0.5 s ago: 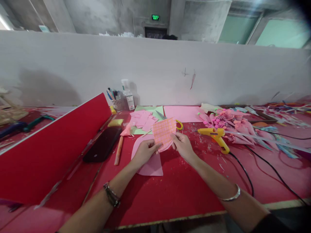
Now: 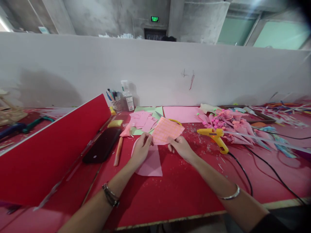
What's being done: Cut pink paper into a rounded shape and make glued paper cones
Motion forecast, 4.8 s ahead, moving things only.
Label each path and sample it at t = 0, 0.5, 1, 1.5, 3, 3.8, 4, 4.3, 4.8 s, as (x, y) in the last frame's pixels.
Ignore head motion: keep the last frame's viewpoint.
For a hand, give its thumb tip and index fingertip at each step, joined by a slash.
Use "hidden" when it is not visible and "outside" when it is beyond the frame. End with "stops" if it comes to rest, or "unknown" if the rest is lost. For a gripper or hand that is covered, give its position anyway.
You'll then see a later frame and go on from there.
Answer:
small rounded pink paper with orange-patterned back: (167, 131) (164, 140) (170, 160) (166, 151) (166, 160) (159, 136) (162, 140) (163, 144) (164, 147)
left hand: (152, 136)/(152, 142) (151, 138)/(150, 142) (160, 149)/(160, 151) (153, 143)/(152, 147) (157, 145)/(155, 150) (148, 137)/(149, 139) (155, 140)/(157, 134) (157, 140)/(155, 130) (149, 136)/(154, 131)
right hand: (167, 137)/(169, 146) (177, 132)/(178, 122) (166, 146)/(166, 150) (179, 136)/(178, 139) (164, 144)/(164, 149) (171, 135)/(167, 139) (167, 140)/(166, 140) (165, 144)/(159, 138) (168, 139)/(164, 139)

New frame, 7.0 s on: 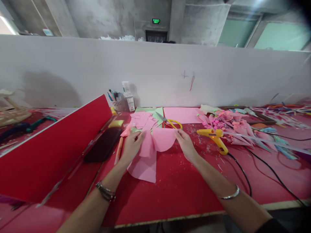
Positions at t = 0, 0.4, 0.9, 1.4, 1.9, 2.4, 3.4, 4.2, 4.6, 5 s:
small rounded pink paper with orange-patterned back: (163, 139) (172, 131) (177, 130) (180, 125) (175, 125) (167, 137) stops
large rounded pink paper with orange-patterned back: (144, 164) (144, 164) (144, 164) (144, 164) (144, 164) (148, 160) (155, 157) (162, 148) (162, 153) (161, 151)
small pink quarter-circle paper piece: hidden (153, 134) (153, 134) (148, 131) (140, 123) stops
left hand: (145, 133)/(141, 141) (149, 135)/(141, 144) (147, 134)/(139, 143) (140, 131)/(138, 138) (141, 133)/(137, 128) (147, 146)/(143, 135) (147, 134)/(148, 135) (156, 149)/(160, 138) (162, 150)/(162, 151) (162, 148)/(158, 157)
right hand: (174, 132)/(170, 133) (180, 129)/(177, 127) (186, 126)/(185, 131) (191, 123)/(191, 128) (175, 132)/(175, 130) (177, 133)/(182, 123) (165, 154)/(158, 153) (167, 147)/(164, 146) (163, 148)/(165, 142) (166, 142)/(167, 134)

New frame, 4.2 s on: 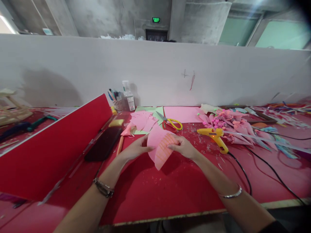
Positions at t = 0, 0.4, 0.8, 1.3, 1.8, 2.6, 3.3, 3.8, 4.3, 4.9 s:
large rounded pink paper with orange-patterned back: (162, 146) (163, 152) (162, 150) (161, 147) (162, 149) (164, 150) (166, 153) (164, 150) (164, 155) (164, 174)
left hand: (156, 148)/(160, 137) (162, 149)/(162, 150) (163, 147)/(158, 156) (160, 143)/(162, 139) (160, 141)/(163, 138) (162, 144)/(165, 139) (164, 146)/(167, 143) (162, 143)/(165, 141) (154, 141)/(157, 143) (164, 151)/(155, 159)
right hand: (167, 146)/(164, 145) (164, 147)/(165, 141) (166, 141)/(167, 133) (166, 140)/(164, 142) (168, 138)/(164, 141) (170, 135)/(168, 144) (172, 134)/(171, 143) (172, 134)/(167, 143) (167, 141)/(167, 150) (161, 157)/(172, 160)

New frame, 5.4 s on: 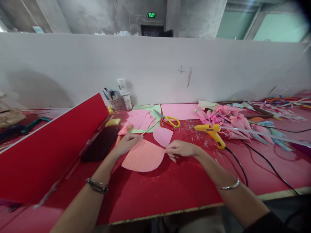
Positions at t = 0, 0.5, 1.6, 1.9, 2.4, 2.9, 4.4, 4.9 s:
large rounded pink paper with orange-patterned back: (144, 156) (164, 164) (155, 152) (153, 162) (156, 153) (164, 165) (160, 136) (160, 138)
left hand: (143, 137)/(137, 146) (160, 144)/(158, 152) (149, 136)/(149, 143) (155, 146)/(156, 148) (139, 133)/(141, 138) (159, 148)/(154, 154) (153, 141)/(148, 148) (150, 138)/(146, 144)
right hand: (164, 152)/(174, 160) (163, 146)/(162, 148) (164, 140)/(163, 143) (159, 147)/(161, 152) (164, 141)/(166, 147) (164, 148)/(164, 150) (167, 136)/(168, 127) (169, 131)/(165, 134)

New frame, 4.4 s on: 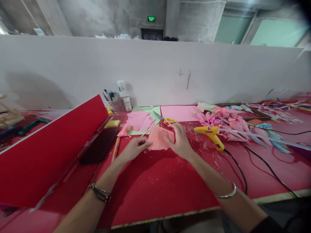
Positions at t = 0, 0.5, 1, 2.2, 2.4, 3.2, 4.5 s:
large rounded pink paper with orange-patterned back: (159, 138) (160, 140) (155, 148) (150, 150) (149, 148) (145, 142) (130, 124)
large pink quarter-circle paper piece: hidden hidden hidden (160, 148) (159, 146) (166, 139) (170, 128)
left hand: (152, 143)/(147, 150) (150, 140)/(145, 146) (145, 136)/(150, 130) (144, 134)/(145, 140) (143, 134)/(144, 139) (139, 133)/(139, 135) (127, 126)/(128, 132)
right hand: (166, 138)/(167, 129) (169, 133)/(164, 136) (162, 141)/(158, 138) (165, 136)/(161, 140) (166, 135)/(162, 139) (170, 132)/(168, 134) (177, 127)/(175, 129)

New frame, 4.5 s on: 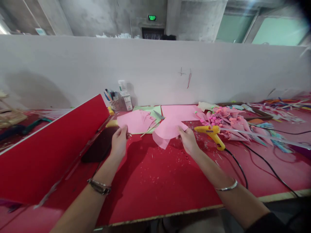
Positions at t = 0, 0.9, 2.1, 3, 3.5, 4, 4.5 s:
large rounded pink paper with orange-patterned back: (131, 123) (160, 148) (163, 172) stops
left hand: (128, 125)/(129, 132) (154, 143)/(156, 130) (155, 184)/(162, 182) (154, 178)/(156, 180) (152, 177)/(146, 187) (154, 178)/(150, 184) (152, 177)/(147, 183)
right hand: (177, 126)/(176, 128) (173, 156)/(169, 156) (179, 182)/(176, 182) (175, 179)/(173, 182) (177, 177)/(178, 182) (187, 176)/(181, 173) (169, 179)/(174, 182)

